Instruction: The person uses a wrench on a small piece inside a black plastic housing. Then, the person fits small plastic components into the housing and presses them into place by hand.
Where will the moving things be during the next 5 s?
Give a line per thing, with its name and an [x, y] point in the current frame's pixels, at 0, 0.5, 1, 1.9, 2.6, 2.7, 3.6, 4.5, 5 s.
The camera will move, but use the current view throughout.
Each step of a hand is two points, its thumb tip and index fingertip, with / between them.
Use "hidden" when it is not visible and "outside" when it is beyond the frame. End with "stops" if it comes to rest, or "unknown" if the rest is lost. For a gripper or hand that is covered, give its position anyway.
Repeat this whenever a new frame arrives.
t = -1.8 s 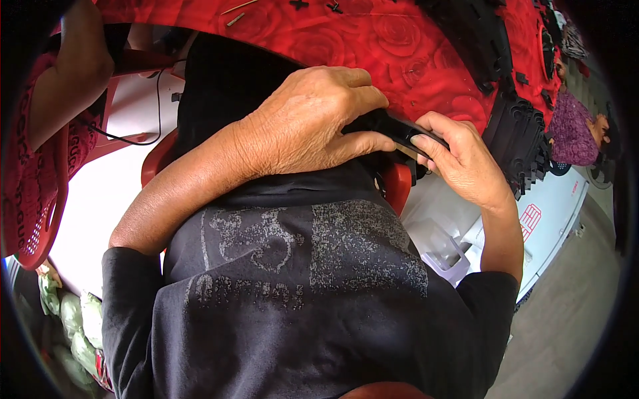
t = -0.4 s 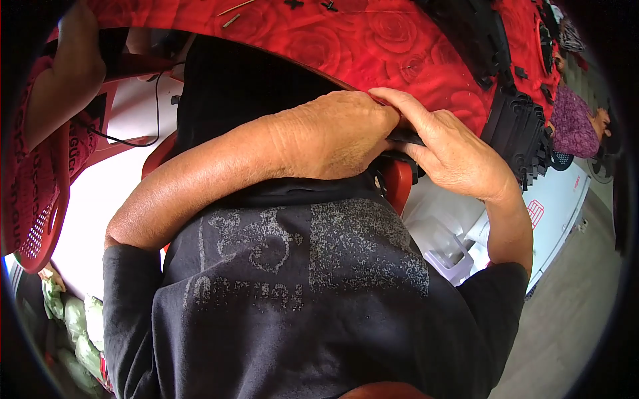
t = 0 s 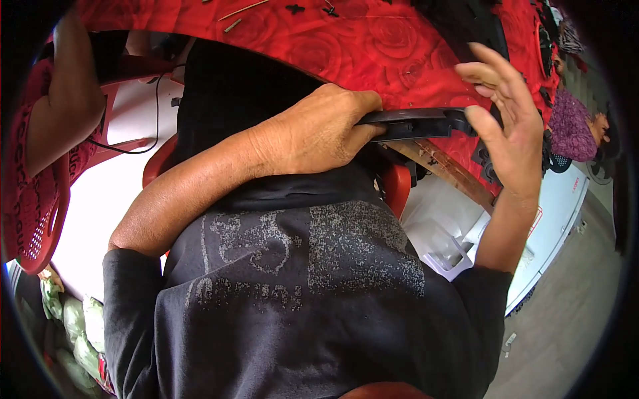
long black plastic housing: [409, 124] [416, 129] [413, 130] [404, 121] [403, 118] [402, 118] [399, 116] [392, 122] [392, 126]
left hand: [377, 131]/[375, 120] [389, 140]/[384, 128] [401, 141]/[388, 135] [404, 130]/[374, 157] [397, 128]/[376, 159] [397, 130]/[378, 160] [394, 125]/[375, 161] [394, 126]/[370, 151] [383, 137]/[373, 149]
right hand: [466, 106]/[475, 46] [444, 141]/[480, 82] [434, 148]/[467, 77] [411, 133]/[438, 62] [402, 134]/[434, 54] [400, 135]/[433, 54] [393, 133]/[426, 54] [402, 128]/[421, 63] [407, 131]/[429, 65]

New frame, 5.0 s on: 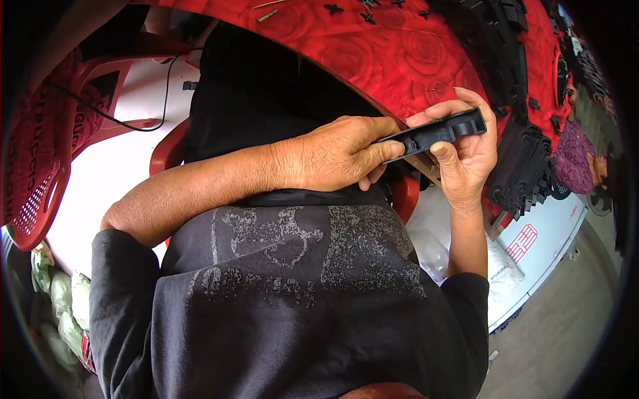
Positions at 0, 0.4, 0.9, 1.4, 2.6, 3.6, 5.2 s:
long black plastic housing: [414, 139] [412, 142] [413, 142] [410, 139] [411, 122] [397, 81] [399, 74]
left hand: [405, 148]/[391, 158] [380, 157]/[391, 151] [393, 155]/[384, 155] [383, 155]/[378, 152] [383, 138]/[384, 131] [383, 126]/[361, 86] [366, 138]/[363, 100]
right hand: [431, 146]/[457, 84] [439, 147]/[467, 85] [438, 150]/[470, 85] [436, 142]/[460, 81] [446, 115]/[466, 62] [436, 75]/[450, 56] [389, 120]/[395, 91]

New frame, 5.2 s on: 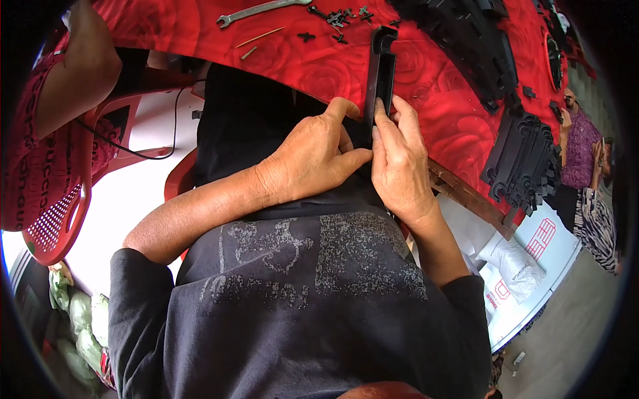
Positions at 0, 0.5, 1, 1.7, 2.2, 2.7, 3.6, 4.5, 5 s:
long black plastic housing: [380, 88] [369, 88] [371, 87] [371, 80] stops
silver open-end wrench: [263, 9] [263, 9] [263, 9] [270, 6] [270, 5] [374, 54] hidden hidden hidden
left hand: [357, 154]/[350, 118] [351, 124]/[345, 88] [358, 108]/[370, 69] [276, 11]/[267, 1] [263, 12]/[247, 6] [360, 48]/[351, 45] [361, 52]/[348, 49] [359, 51]/[348, 48] [364, 51]/[353, 47]
right hand: [377, 133]/[379, 104] [365, 150]/[373, 111] [369, 146]/[375, 113] [368, 139]/[375, 107] stops

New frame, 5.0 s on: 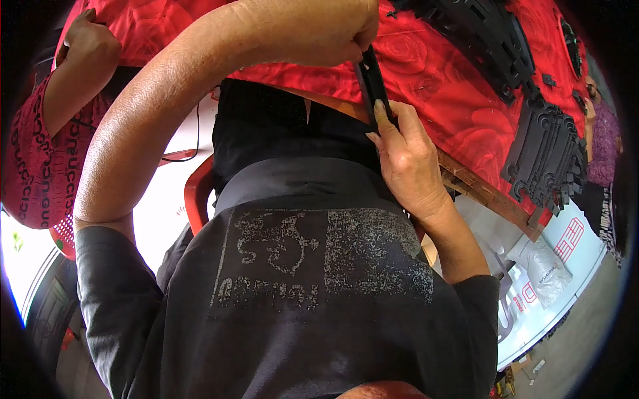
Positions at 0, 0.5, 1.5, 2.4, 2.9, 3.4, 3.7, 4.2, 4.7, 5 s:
long black plastic housing: [371, 81] [374, 83] [378, 93] [374, 82] [373, 81] [372, 81] [372, 81] [372, 84] [372, 89] [373, 94]
left hand: [354, 50]/[345, 47] [352, 57]/[337, 48] [361, 69]/[355, 55] [353, 55]/[338, 50] [356, 51]/[349, 47] [358, 47]/[349, 45] [355, 47]/[348, 49] [358, 50]/[348, 51] [358, 61]/[353, 56] [359, 62]/[359, 56]
right hand: [378, 136]/[378, 102] [378, 137]/[379, 104] [376, 139]/[379, 105] [376, 134]/[378, 103] [375, 134]/[377, 103] [375, 135]/[377, 104] [374, 136]/[377, 103] [368, 138]/[375, 107] [364, 144]/[373, 111] [363, 143]/[373, 112]

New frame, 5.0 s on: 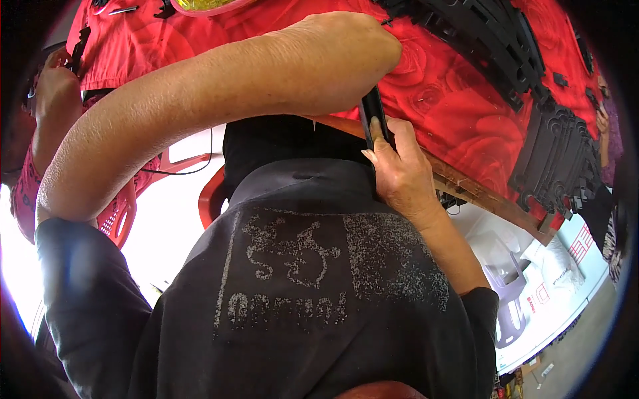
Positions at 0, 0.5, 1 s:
long black plastic housing: [372, 106] [372, 93] hidden
left hand: [354, 77]/[353, 70] [341, 72]/[330, 60] [356, 75]/[344, 67]

